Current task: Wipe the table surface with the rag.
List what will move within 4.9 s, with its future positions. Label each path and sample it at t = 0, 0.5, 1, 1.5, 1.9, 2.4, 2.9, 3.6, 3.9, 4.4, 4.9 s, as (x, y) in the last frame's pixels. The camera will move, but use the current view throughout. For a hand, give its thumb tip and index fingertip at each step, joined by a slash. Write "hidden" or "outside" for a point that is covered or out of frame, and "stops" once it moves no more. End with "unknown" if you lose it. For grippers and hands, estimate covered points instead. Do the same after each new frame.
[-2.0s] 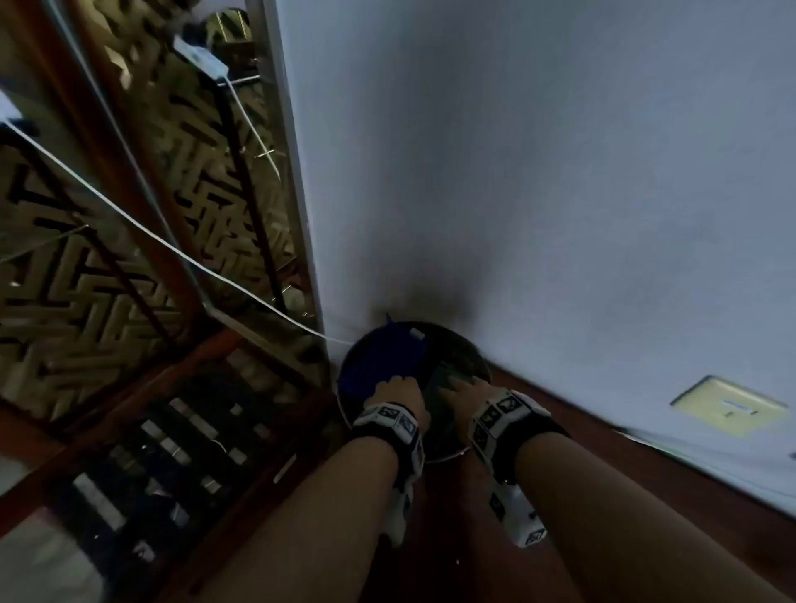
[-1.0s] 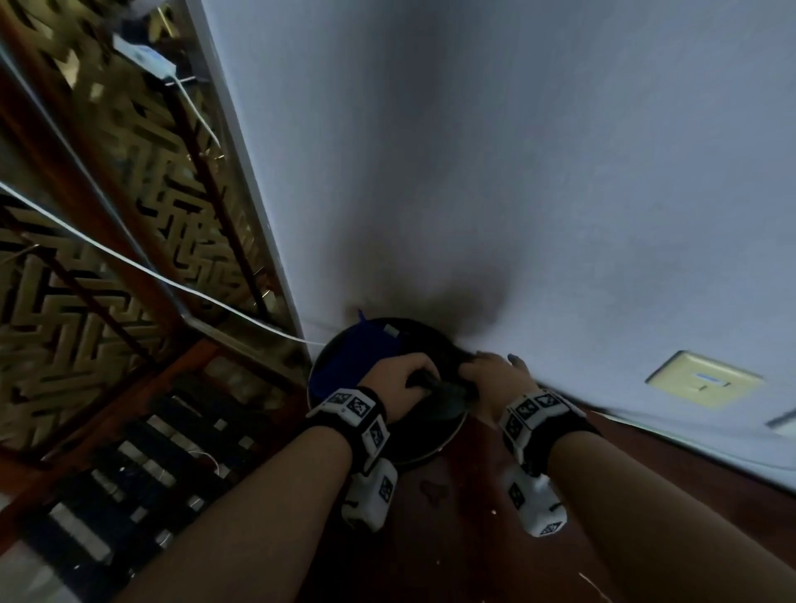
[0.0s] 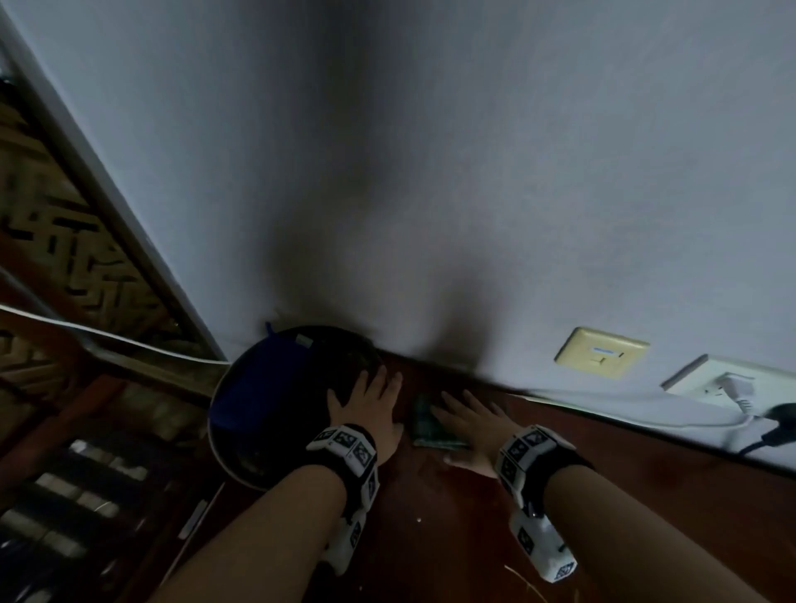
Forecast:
dark green rag: (445, 425) (440, 405) (460, 421) (441, 406) (418, 471) (469, 423) (436, 456) (422, 476) (413, 478) (321, 551) (375, 517)
left hand: (401, 419)/(397, 372) (380, 431)/(371, 397) (368, 485)/(366, 421) (351, 504)/(365, 427) (339, 490)/(360, 430) (328, 499)/(349, 437) (309, 511)/(339, 447) (257, 526)/(296, 463) (243, 523)/(292, 466) (219, 528)/(276, 477) (228, 464)/(216, 435)
right hand: (444, 456)/(431, 405) (404, 446)/(405, 399) (472, 443)/(453, 400) (408, 427)/(402, 389) (388, 502)/(377, 450) (456, 435)/(461, 402) (395, 480)/(409, 431) (389, 496)/(405, 452) (364, 494)/(391, 448) (262, 580)/(300, 512) (326, 529)/(358, 483)

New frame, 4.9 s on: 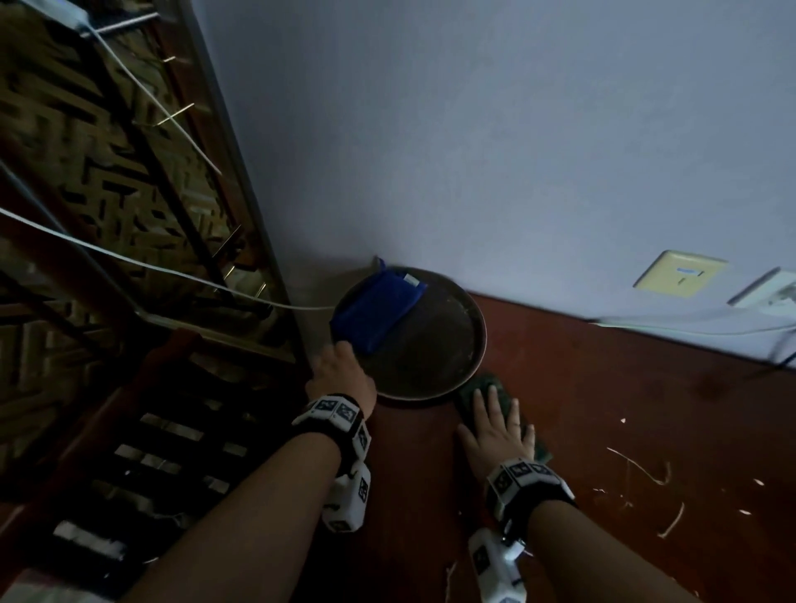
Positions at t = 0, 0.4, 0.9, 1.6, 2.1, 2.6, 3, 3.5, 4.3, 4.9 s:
dark green rag: (498, 414) (515, 380) (486, 334) (482, 403) (529, 399) (475, 451) (419, 461) (446, 450) (421, 472) (382, 517)
round dark metal tray: (409, 333) (410, 336) (373, 323) (413, 325) (425, 337) (415, 342) stops
left hand: (366, 376)/(351, 353) (345, 359)/(337, 364) (303, 354)/(306, 370) (340, 353)/(341, 368) (356, 363)/(352, 375) (351, 372)/(350, 374) (351, 409)/(345, 391) (331, 436)/(332, 403) (325, 459)/(327, 424) (338, 474)/(341, 432)
right hand: (458, 424)/(474, 391) (478, 387)/(496, 359) (456, 343)/(471, 318) (466, 424)/(443, 394) (483, 405)/(503, 375) (426, 452)/(459, 419) (396, 484)/(385, 441) (406, 463)/(426, 422) (445, 491)/(416, 467) (362, 560)/(330, 517)

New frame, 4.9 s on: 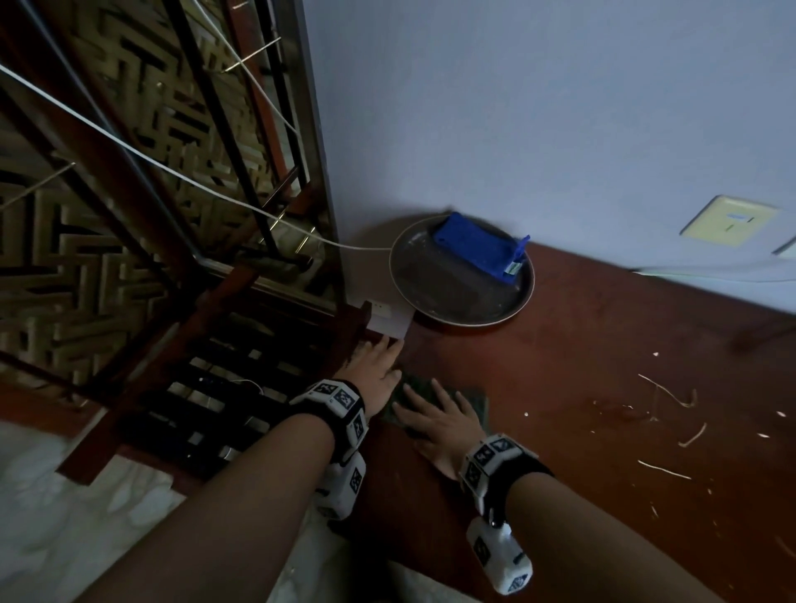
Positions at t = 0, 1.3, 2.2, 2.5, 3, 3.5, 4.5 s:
dark green rag: (435, 405) (426, 459) (561, 367) (516, 373) (578, 366) (647, 302) (660, 294)
left hand: (398, 369)/(399, 339) (392, 398)/(392, 368) (459, 394)/(458, 364) (474, 374)/(475, 343) (516, 355)/(522, 328) (554, 306)/(557, 284) (554, 311)/(553, 288)
right hand: (417, 436)/(391, 402) (399, 499)/(371, 461) (541, 385)/(550, 357) (479, 401)/(480, 361) (549, 386)/(544, 354) (617, 306)/(629, 291) (673, 310)/(660, 286)

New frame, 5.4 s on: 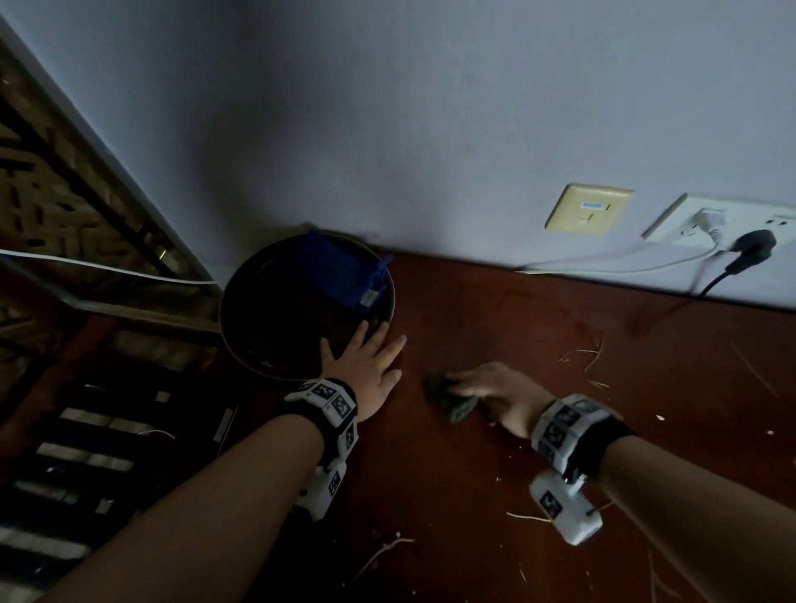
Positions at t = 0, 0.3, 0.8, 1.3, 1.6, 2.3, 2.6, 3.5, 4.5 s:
dark green rag: (453, 397) (534, 322) (465, 375) (501, 379) (464, 379) (465, 425) (473, 407) (463, 457) (344, 601)
left hand: (398, 367)/(404, 335) (390, 371)/(393, 335) (375, 388)/(373, 346) (344, 453)/(347, 406) (311, 451)/(311, 409) (296, 482)/(298, 438) (282, 492)/(286, 445) (282, 539)/(287, 487) (277, 573)/(292, 517)
right hand: (486, 391)/(446, 381) (523, 340)/(522, 313) (447, 403)/(427, 367) (529, 402)/(501, 359) (438, 406)/(433, 363) (499, 457)/(454, 412) (434, 430)/(453, 388) (497, 491)/(456, 443) outside/(336, 594)

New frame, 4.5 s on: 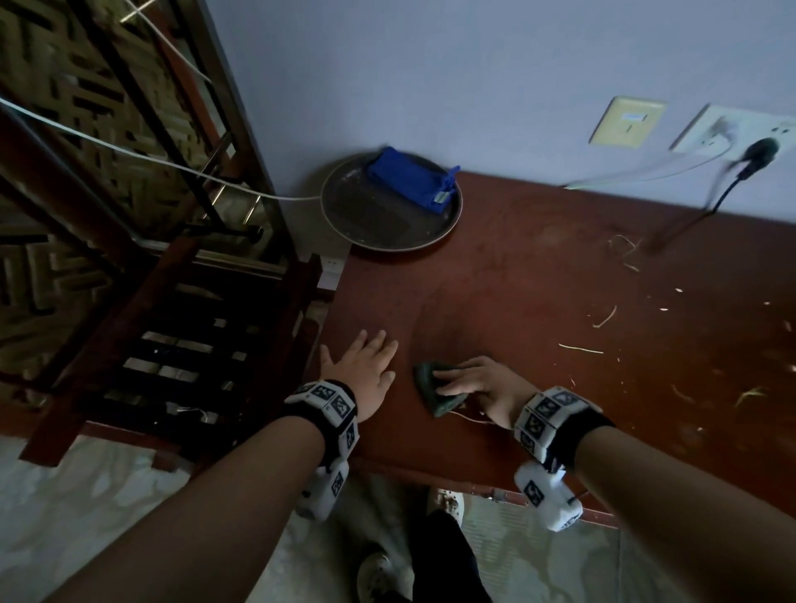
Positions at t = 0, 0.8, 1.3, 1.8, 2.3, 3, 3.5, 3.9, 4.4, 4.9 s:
dark green rag: (442, 387) (453, 350) (470, 363) (457, 411) (406, 472) (462, 361) (470, 352) (515, 252) (571, 195) (622, 221)
left hand: (390, 369)/(393, 341) (377, 375)/(375, 338) (368, 399)/(367, 363) (365, 398)/(361, 365) (378, 399)/(373, 366) (414, 352)/(412, 325) (450, 318)/(453, 295) (490, 270)/(489, 247) (541, 239)/(538, 219) (554, 241)/(549, 222)
right hand: (473, 389)/(436, 382) (430, 371)/(423, 336) (507, 388)/(460, 363) (433, 421)/(435, 380) (409, 495)/(381, 479) (444, 388)/(428, 350) (464, 379)/(437, 356) (503, 272)/(492, 248) (567, 213)/(560, 195) (640, 223)/(621, 216)

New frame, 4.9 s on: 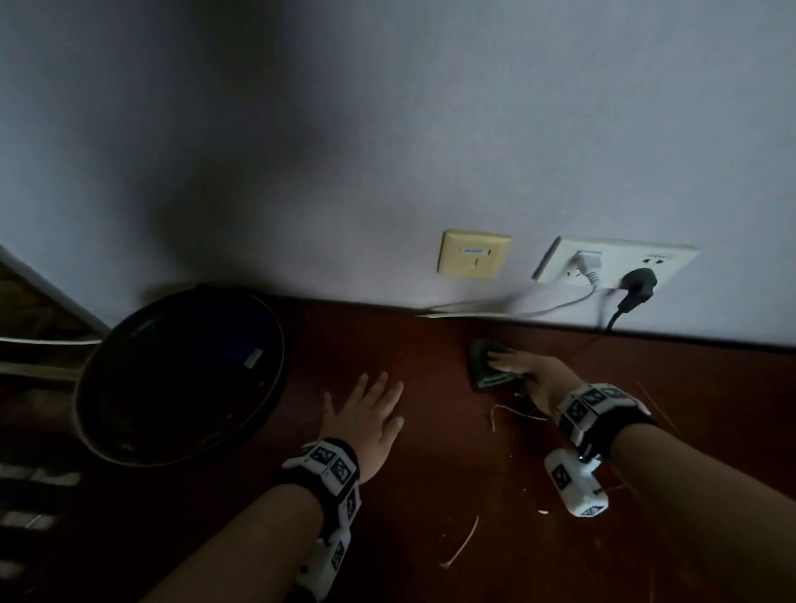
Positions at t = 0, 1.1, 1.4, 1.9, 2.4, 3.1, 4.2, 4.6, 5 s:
dark green rag: (494, 366) (462, 432) (549, 350) (506, 377) (434, 477) (480, 359) (497, 403) (439, 476) (392, 562)
left hand: (399, 414)/(400, 378) (416, 418)/(416, 386) (406, 421)/(406, 390) (404, 415)/(407, 390) (381, 438)/(384, 406) (373, 444)/(382, 416) (357, 494)/(370, 457) (355, 496)/(368, 458) (348, 528)/(362, 486)
right hand: (513, 371)/(494, 355) (494, 433)/(456, 423) (569, 368)/(544, 341) (475, 402)/(479, 365) (465, 502)/(409, 484) (459, 394)/(461, 354) (476, 438)/(482, 398) (422, 514)/(411, 465) (429, 571)/(389, 552)

